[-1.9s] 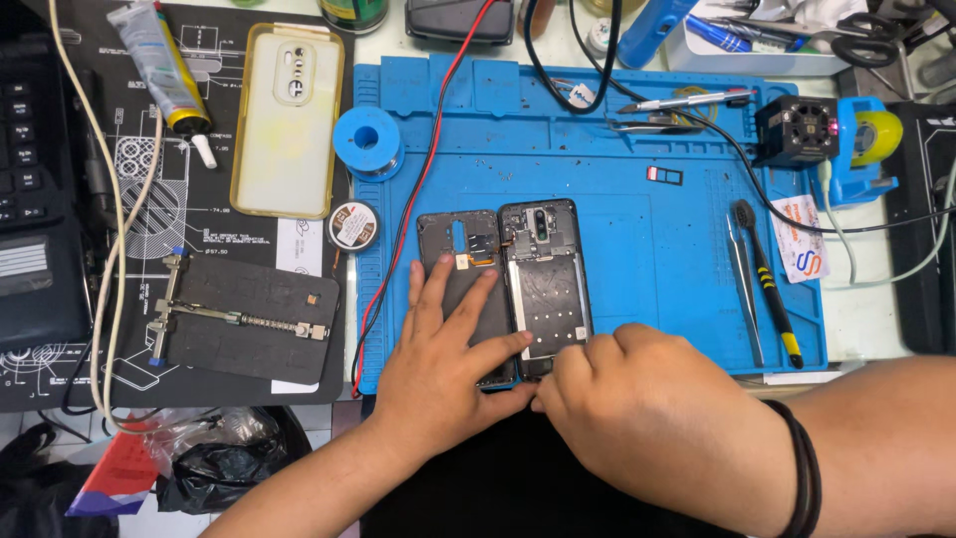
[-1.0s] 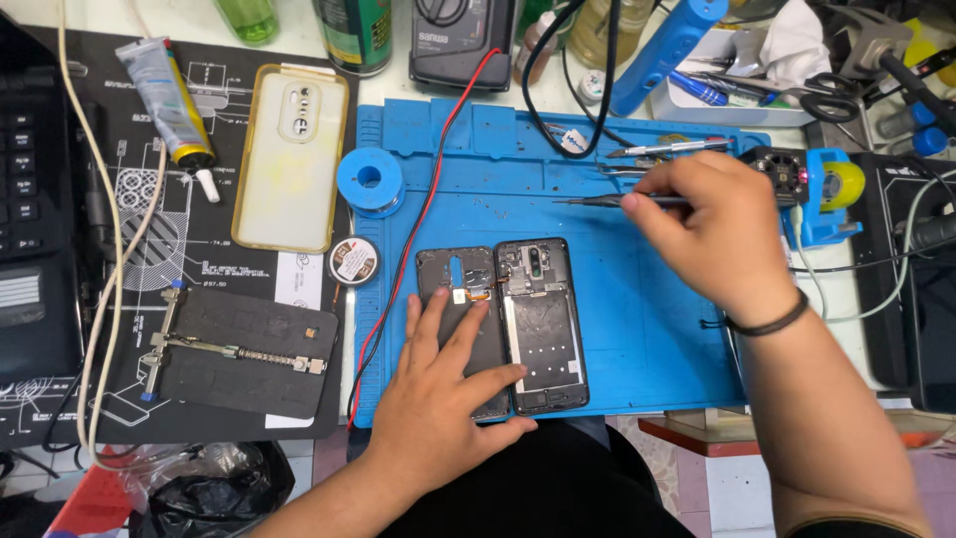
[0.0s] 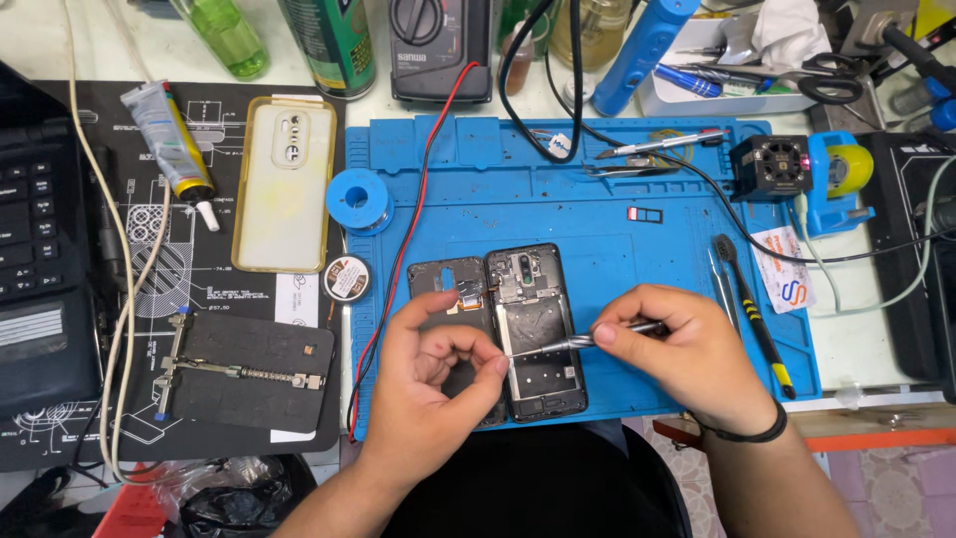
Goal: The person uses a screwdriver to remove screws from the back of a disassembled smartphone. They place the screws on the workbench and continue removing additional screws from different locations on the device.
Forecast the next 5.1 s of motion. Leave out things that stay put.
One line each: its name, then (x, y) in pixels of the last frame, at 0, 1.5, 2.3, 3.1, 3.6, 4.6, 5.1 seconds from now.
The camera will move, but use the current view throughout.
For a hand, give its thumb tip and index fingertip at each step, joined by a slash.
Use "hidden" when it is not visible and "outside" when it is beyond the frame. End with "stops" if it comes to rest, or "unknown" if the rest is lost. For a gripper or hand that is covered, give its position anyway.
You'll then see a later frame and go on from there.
silver precision screwdriver: (589, 341) (637, 382) hidden hidden hidden hidden (535, 188)
left hand: (501, 371)/(456, 292) (539, 430)/(525, 308) (534, 436)/(542, 338) (531, 440)/(536, 388) (529, 436)/(534, 389) (534, 440)/(537, 385) (458, 410)/(443, 392)
right hand: (602, 336)/(602, 334) (647, 401)/(660, 381) (594, 425)/(587, 415) (598, 433)/(603, 422) (590, 431)/(600, 423) (603, 415)/(600, 404) (540, 196)/(545, 181)

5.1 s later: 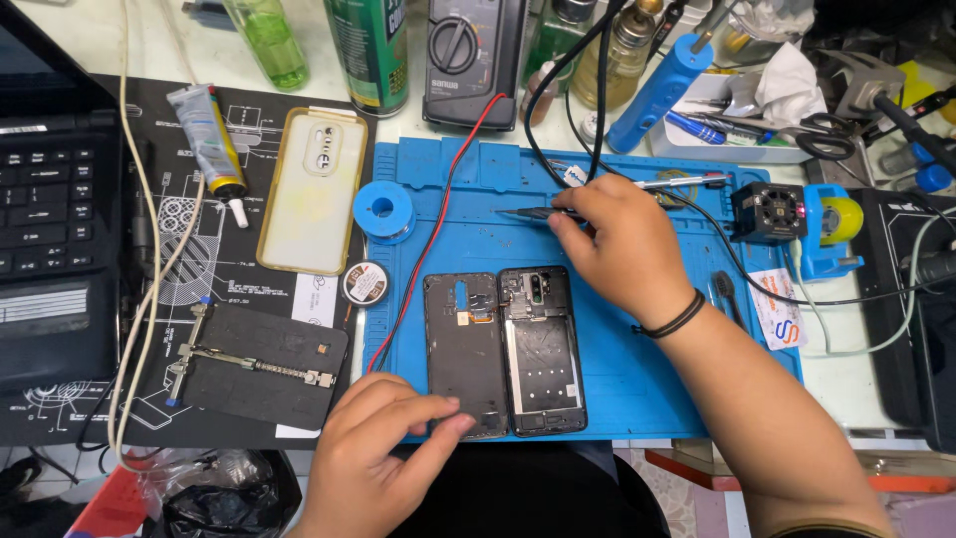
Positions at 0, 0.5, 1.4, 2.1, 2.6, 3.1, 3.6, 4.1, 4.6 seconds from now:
silver precision screwdriver: (550, 214) (606, 301) (597, 393) (619, 437) hidden hidden hidden (605, 258) (599, 261)
left hand: (462, 421)/(449, 402) (476, 368)/(406, 276) (513, 405)/(461, 306) (545, 461)/(553, 405) (548, 460)/(554, 404) (549, 459)/(555, 403) (545, 460)/(554, 402) (518, 410)/(504, 390) (479, 355)/(454, 312)
right hand: (554, 222)/(560, 208) (625, 303)/(612, 291) (616, 393)/(608, 382) (638, 461)/(648, 446) (620, 454)/(589, 421) (622, 459)/(600, 434) (622, 458)/(618, 452) (597, 265)/(618, 248) (603, 272)/(618, 261)

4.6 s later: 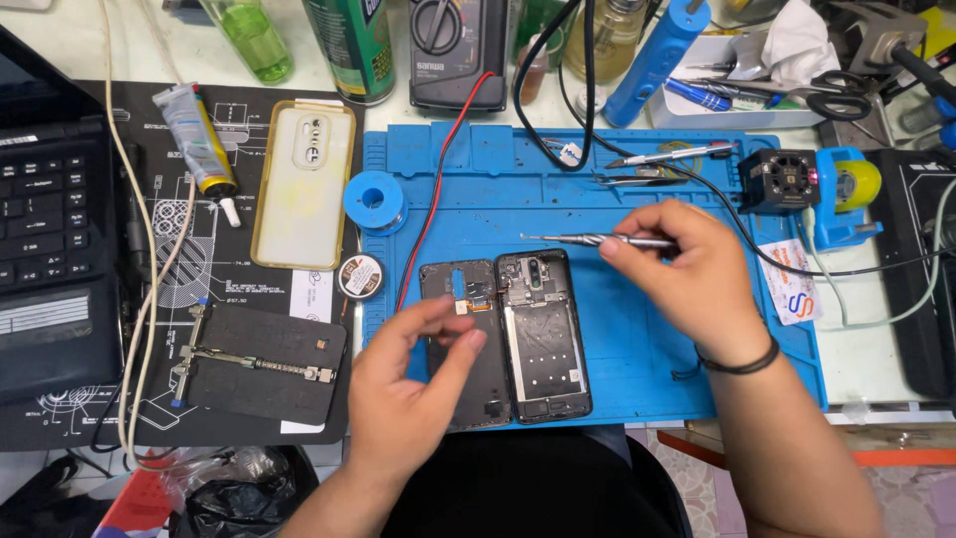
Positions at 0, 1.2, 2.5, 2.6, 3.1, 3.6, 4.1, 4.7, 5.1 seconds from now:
silver precision screwdriver: (600, 241) (651, 333) (618, 379) (618, 383) (674, 388) (641, 386) (647, 396) (646, 400) (675, 388)
left hand: (480, 342)/(451, 300) (534, 345)/(532, 255) (537, 395)/(493, 265) (538, 399)/(497, 268) (568, 403)/(547, 292) (576, 406)/(550, 284) (573, 404)/(533, 289) (576, 421)/(529, 298) (580, 431)/(566, 324)
right hand: (605, 252)/(620, 239) (662, 340)/(668, 328) (631, 390)/(643, 373) (631, 393)/(644, 376) (683, 398)/(698, 379) (657, 397)/(664, 375) (666, 410)/(674, 386) (661, 407)/(665, 390) (687, 404)/(699, 385)

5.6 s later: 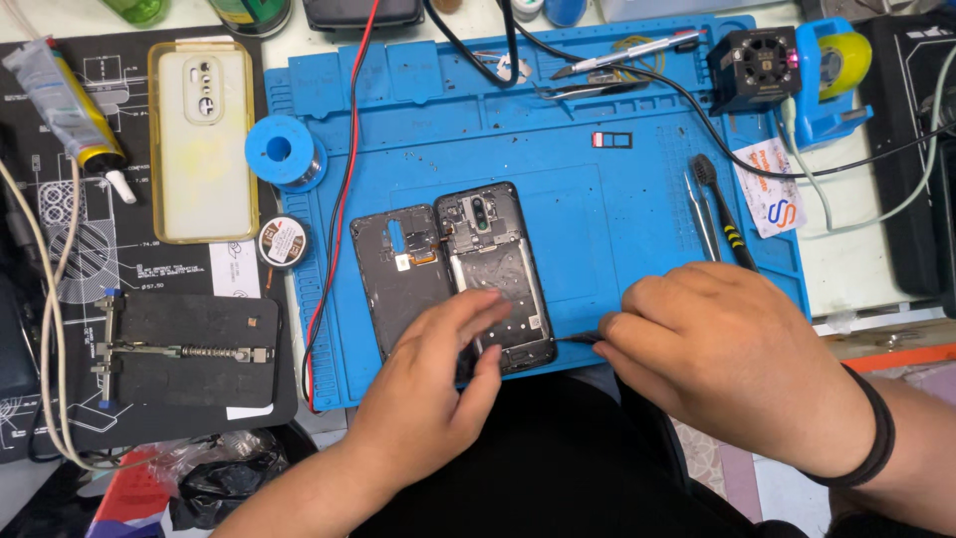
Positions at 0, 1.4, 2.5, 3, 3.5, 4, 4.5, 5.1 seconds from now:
silver precision screwdriver: (589, 338) hidden hidden hidden hidden hidden (569, 292) (571, 299)
left hand: (504, 370)/(494, 299) (457, 395)/(442, 275) (463, 370)/(387, 256) (417, 352)/(364, 248) (424, 346)/(335, 246) (430, 350)/(349, 244) (433, 346)/(376, 253) (474, 350)/(425, 247)
right hand: (607, 358)/(625, 345) (622, 369)/(604, 343) (652, 371)/(612, 347) (623, 362)/(609, 341) (611, 366)/(605, 347) (625, 360)/(607, 341) (595, 329)/(601, 297) (592, 306)/(593, 284)

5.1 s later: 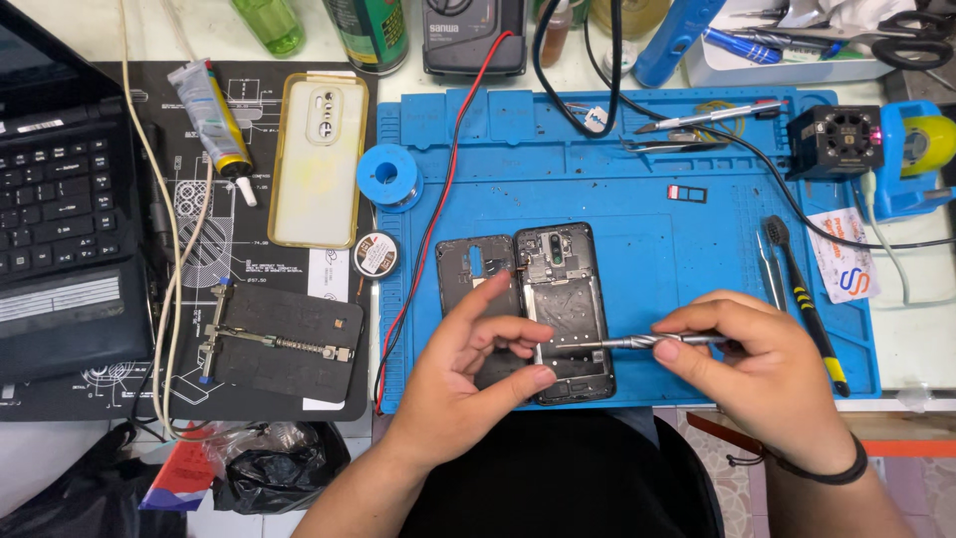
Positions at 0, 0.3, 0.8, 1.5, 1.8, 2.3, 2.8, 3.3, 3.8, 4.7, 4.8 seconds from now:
silver precision screwdriver: (636, 342) (626, 360) (628, 367) (697, 367) (663, 398) hidden hidden hidden hidden (628, 250) (626, 276)
left hand: (541, 379)/(506, 276) (541, 380)/(501, 271) (542, 379)/(475, 266) (547, 374)/(519, 284) (575, 403)/(597, 337) (574, 418)/(585, 369) (573, 419)/(584, 368) (574, 418)/(584, 369) (583, 419)/(588, 368) (494, 320)/(440, 254) (508, 323)/(447, 242)
right hand: (658, 351)/(661, 331) (647, 365)/(644, 349) (650, 378)/(650, 359) (713, 387)/(722, 361) (698, 429)/(712, 407) (666, 425)/(660, 404) (660, 427)/(658, 403) (654, 424)/(673, 417) (666, 421)/(671, 412) (632, 266)/(633, 242) (645, 289)/(643, 268)

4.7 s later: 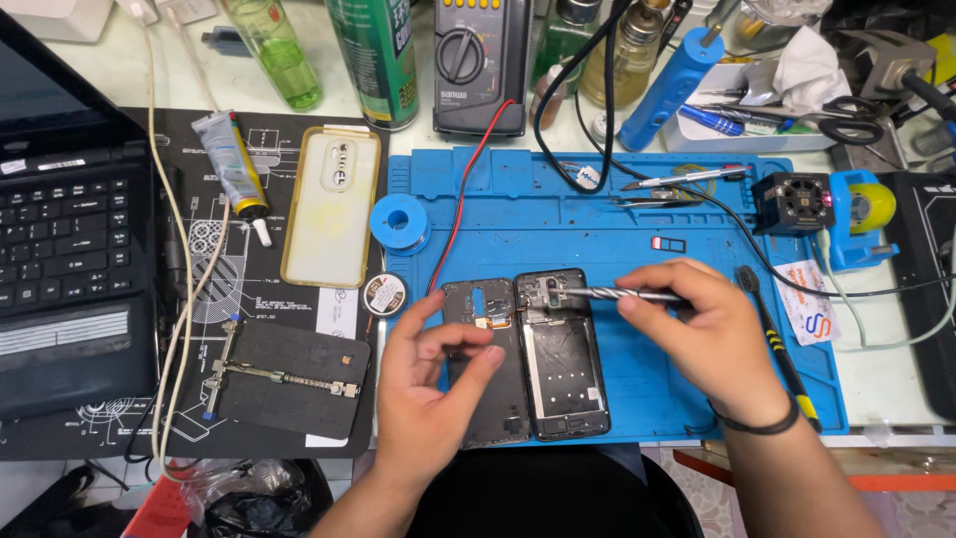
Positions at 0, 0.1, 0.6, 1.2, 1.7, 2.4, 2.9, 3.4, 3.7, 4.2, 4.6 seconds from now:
silver precision screwdriver: (618, 294) (617, 319) (609, 366) (594, 392) (645, 305) (623, 284) (607, 268) (647, 352) (622, 361) (603, 381) (685, 305)
left hand: (496, 360)/(445, 295) (509, 363)/(451, 284) (528, 375)/(461, 280) (527, 392)/(476, 317) (590, 469)/(585, 393) (593, 470)/(585, 392) (586, 417)/(576, 372) (568, 396)/(509, 283) (549, 386)/(498, 300) (545, 404)/(508, 331) (593, 445)/(573, 367)
right hand: (623, 309)/(624, 288) (636, 332)/(633, 311) (628, 376)/(621, 358) (618, 393)/(608, 387) (662, 315)/(671, 297) (600, 286)/(602, 269) (616, 278)/(629, 258) (668, 348)/(662, 337) (644, 363)/(640, 352) (625, 378)/(618, 375) (698, 325)/(707, 306)

